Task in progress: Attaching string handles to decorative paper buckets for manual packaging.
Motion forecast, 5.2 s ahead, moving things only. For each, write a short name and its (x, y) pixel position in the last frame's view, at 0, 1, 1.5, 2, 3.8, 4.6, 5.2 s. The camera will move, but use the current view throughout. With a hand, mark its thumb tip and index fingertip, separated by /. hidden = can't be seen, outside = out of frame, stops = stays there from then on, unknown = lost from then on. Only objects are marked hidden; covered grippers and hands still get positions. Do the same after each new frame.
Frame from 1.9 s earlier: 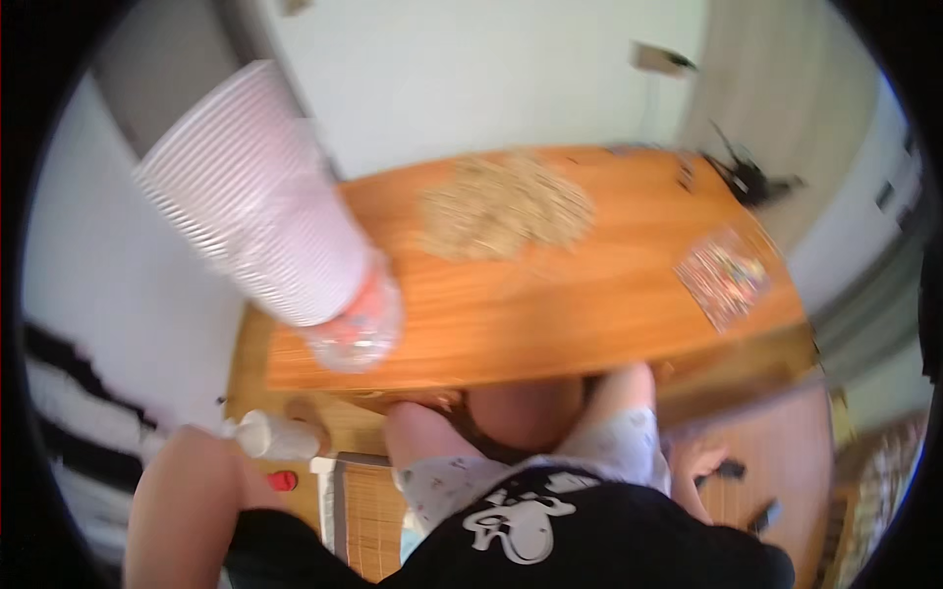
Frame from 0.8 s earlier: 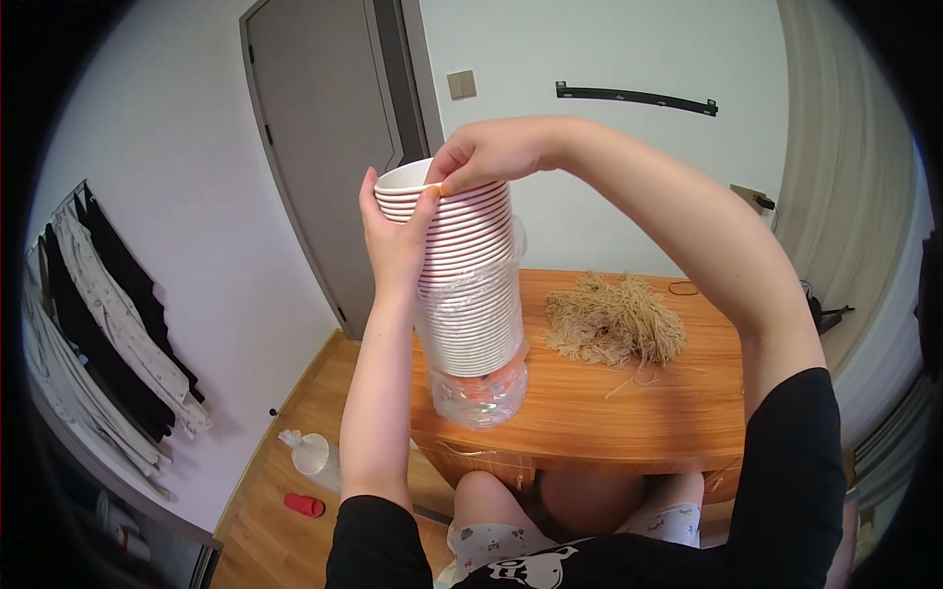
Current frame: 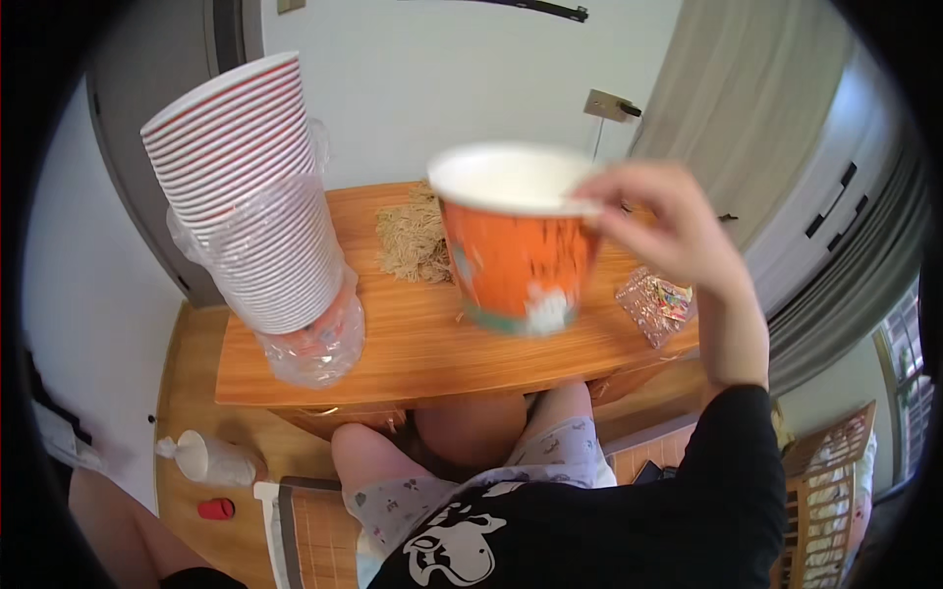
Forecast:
orange decorated paper bucket: (519, 239) (519, 321) (526, 332) (386, 382) (475, 320) (547, 307) (547, 307)
piece of tan twine: (487, 295) (487, 295) (487, 295) (487, 295) (684, 301) (618, 322) (675, 394)
left hand: (160, 299)/(112, 233) (474, 413)/(399, 325) (475, 356)/(481, 308) (360, 439)/(347, 364) (420, 312)/(413, 266) (553, 255)/(556, 253) (433, 91)/(430, 94)
right hand: (591, 210)/(574, 196) (542, 393)/(531, 374) (596, 333)/(584, 307) (531, 298)/(522, 283) (686, 279)/(679, 275) (648, 299)/(648, 291) (720, 362)/(715, 359)

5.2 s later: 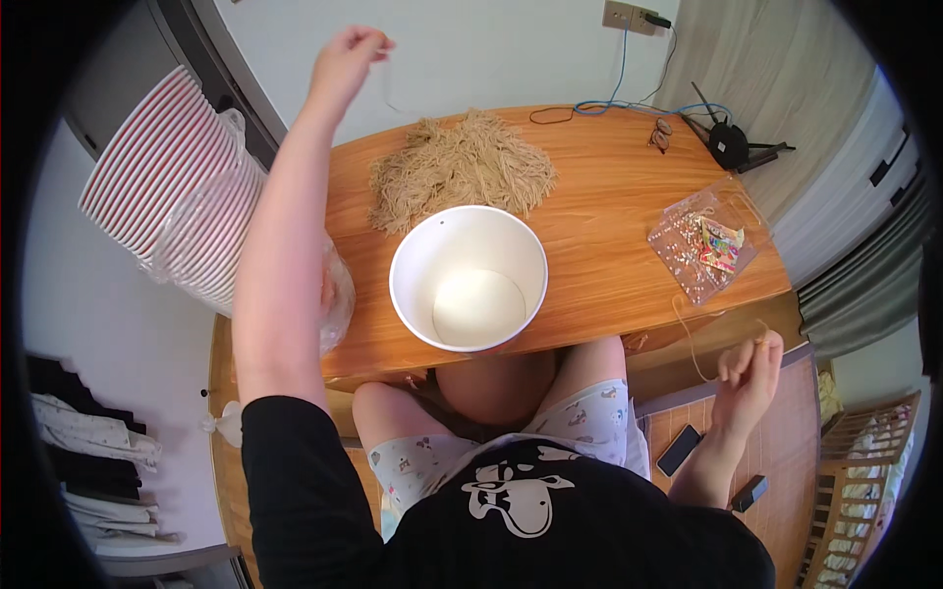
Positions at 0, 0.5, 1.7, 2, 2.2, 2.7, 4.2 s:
orange decorated paper bucket: (469, 280) (469, 280) (436, 355) (428, 353) (425, 352) (423, 352) (428, 346)
piece of tan twine: (704, 375) (547, 409) (471, 436) (468, 380) (468, 378) (468, 376) (474, 373)
left hand: (374, 31)/(376, 35) (485, 365)/(475, 335) (454, 386)/(462, 397) (466, 382)/(474, 385) (464, 381)/(470, 384) (465, 383)/(468, 384) (486, 378)/(478, 379)
right hand: (765, 340)/(759, 335) (583, 380)/(591, 366) (520, 431)/(502, 426) (529, 350)/(505, 346) (515, 343)/(496, 339) (498, 347)/(491, 341) (489, 360)/(487, 358)

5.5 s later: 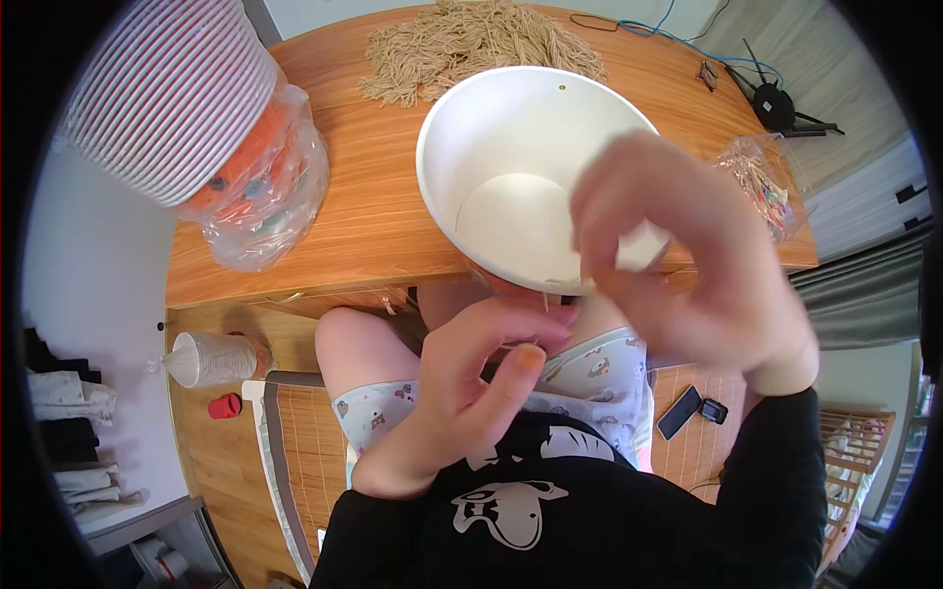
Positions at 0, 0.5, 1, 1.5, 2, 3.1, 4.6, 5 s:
orange decorated paper bucket: (533, 184) (559, 187) (568, 185) (575, 184) (569, 185) (553, 177) stops
piece of tan twine: (557, 286) (541, 297) (540, 318) (551, 321) (537, 305) (556, 320) (541, 312) (542, 307)
left hand: (534, 347)/(545, 329) (534, 319)/(559, 305) (494, 297)/(523, 290) (520, 307)/(542, 301) (534, 319)/(558, 312) (539, 330)/(549, 300) (532, 319)/(534, 297) (533, 322)/(528, 306)
right hand: (613, 281)/(597, 281) (574, 363)/(601, 359) (668, 397)/(694, 409) (677, 393)/(699, 400) (672, 350)/(705, 345) (575, 381)/(575, 370) (564, 336)/(576, 320) (579, 336)/(585, 310)

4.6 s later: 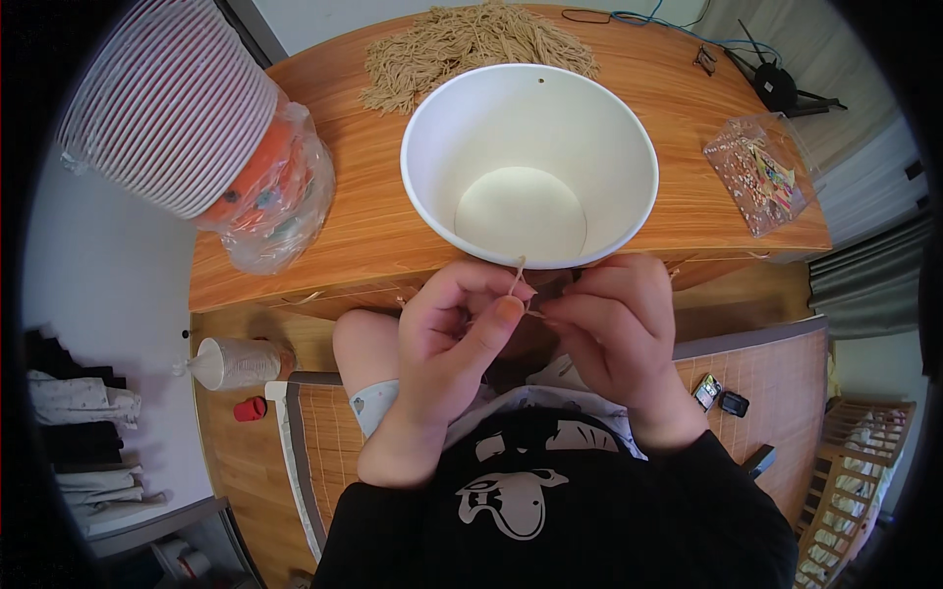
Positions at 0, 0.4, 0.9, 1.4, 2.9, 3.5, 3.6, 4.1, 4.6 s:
orange decorated paper bucket: (529, 171) (526, 171) (510, 175) (513, 178) stops
left hand: (510, 305)/(512, 284) (516, 309)/(509, 294) (524, 307)/(514, 294) (519, 309)/(510, 292) (522, 303)/(515, 287) (521, 305)/(515, 289) (519, 304)/(512, 288) (522, 309)/(519, 293) (527, 316)/(516, 294)
right hand: (550, 322)/(556, 305) (556, 320)/(551, 292) (551, 306)/(532, 287) (540, 304)/(522, 287) (555, 285)/(614, 342) (553, 290)/(575, 318) (558, 287)/(553, 298) (564, 296)/(586, 326) (559, 309)/(585, 352)

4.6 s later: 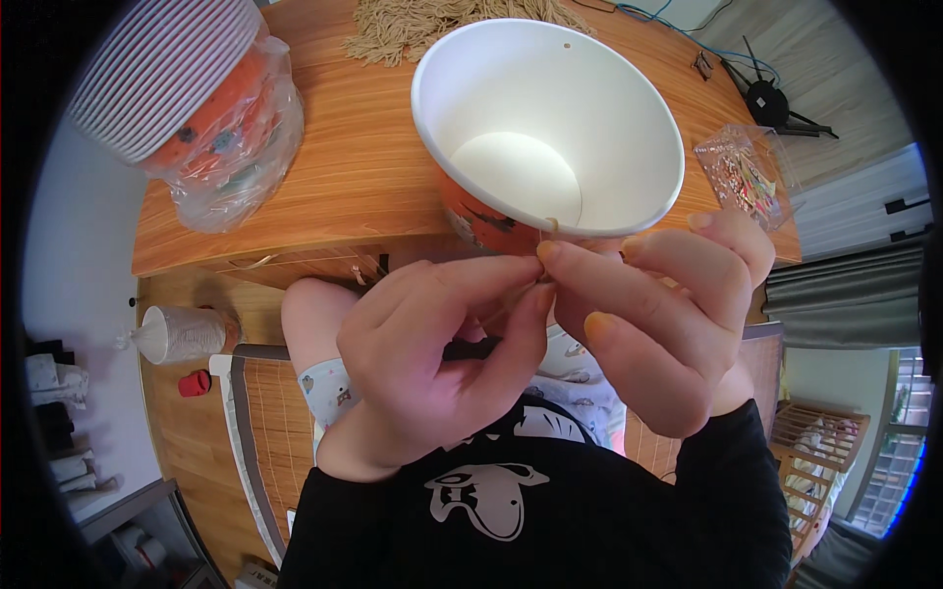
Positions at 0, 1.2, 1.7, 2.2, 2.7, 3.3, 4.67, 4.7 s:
orange decorated paper bucket: (544, 138) (543, 133) (542, 135) (549, 139) (540, 128) (535, 122) (464, 118) (468, 114)
piece of tan twine: (547, 272) (555, 258) (568, 248) (578, 270) (566, 289) (583, 290) (564, 243) (563, 274)
left hand: (528, 295)/(524, 268) (536, 274)/(536, 254) (537, 275)/(539, 251) (549, 267)/(572, 231) (531, 243)/(562, 217) (559, 271)/(580, 242) (563, 237)/(547, 233) (550, 235)/(532, 227)
right hand: (563, 290)/(617, 341) (585, 252)/(623, 271) (591, 245)/(653, 234) (591, 282)/(652, 337) (564, 316)/(660, 305) (592, 327)/(645, 290) (601, 237)/(613, 234) (582, 248)/(601, 244)

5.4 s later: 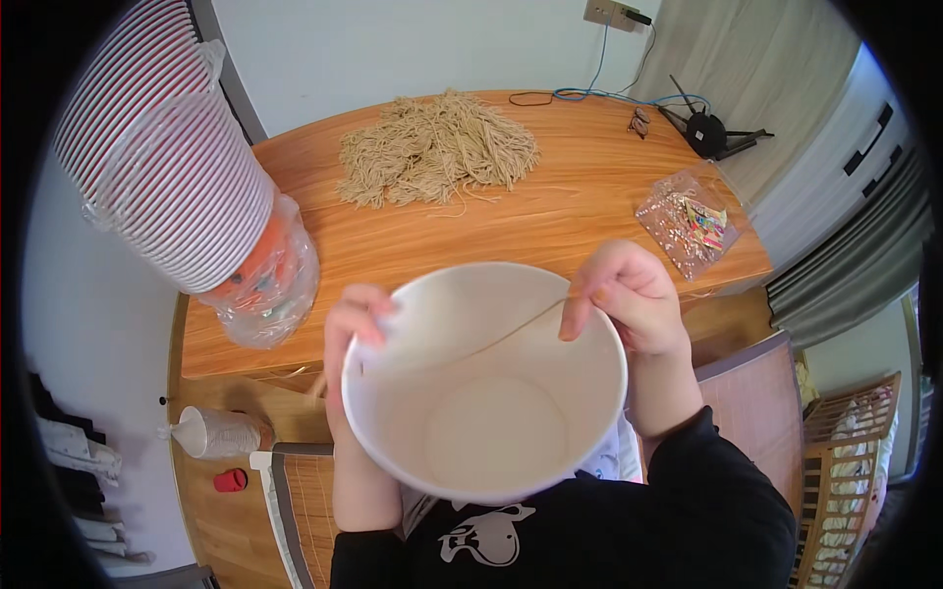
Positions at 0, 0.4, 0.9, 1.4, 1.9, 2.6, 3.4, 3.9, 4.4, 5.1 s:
orange decorated paper bucket: (485, 380) (491, 260) (487, 263) (487, 263) (487, 263) (481, 264) (462, 261) (477, 260) (484, 261) (490, 253)
piece of tan twine: (508, 334) (496, 255) (544, 316) (536, 313) (519, 311) (499, 305) (494, 333) (492, 285) (498, 285) (511, 271)
left hand: (364, 370)/(372, 321) (478, 427)/(514, 396) (452, 360)/(491, 353) (449, 370)/(470, 405) (480, 383)/(496, 389) (457, 353)/(450, 355) (467, 342)/(458, 347) (458, 342)/(470, 338) (463, 337)/(471, 336) (477, 355)/(475, 338)
right hand: (604, 289)/(579, 291) (548, 311)/(523, 299) (536, 393)/(508, 369) (532, 410)/(522, 370) (506, 398)/(505, 385) (503, 363)/(510, 334) (491, 310)/(478, 306) (498, 353)/(479, 343) (491, 358)/(499, 347) (510, 350)/(511, 337)

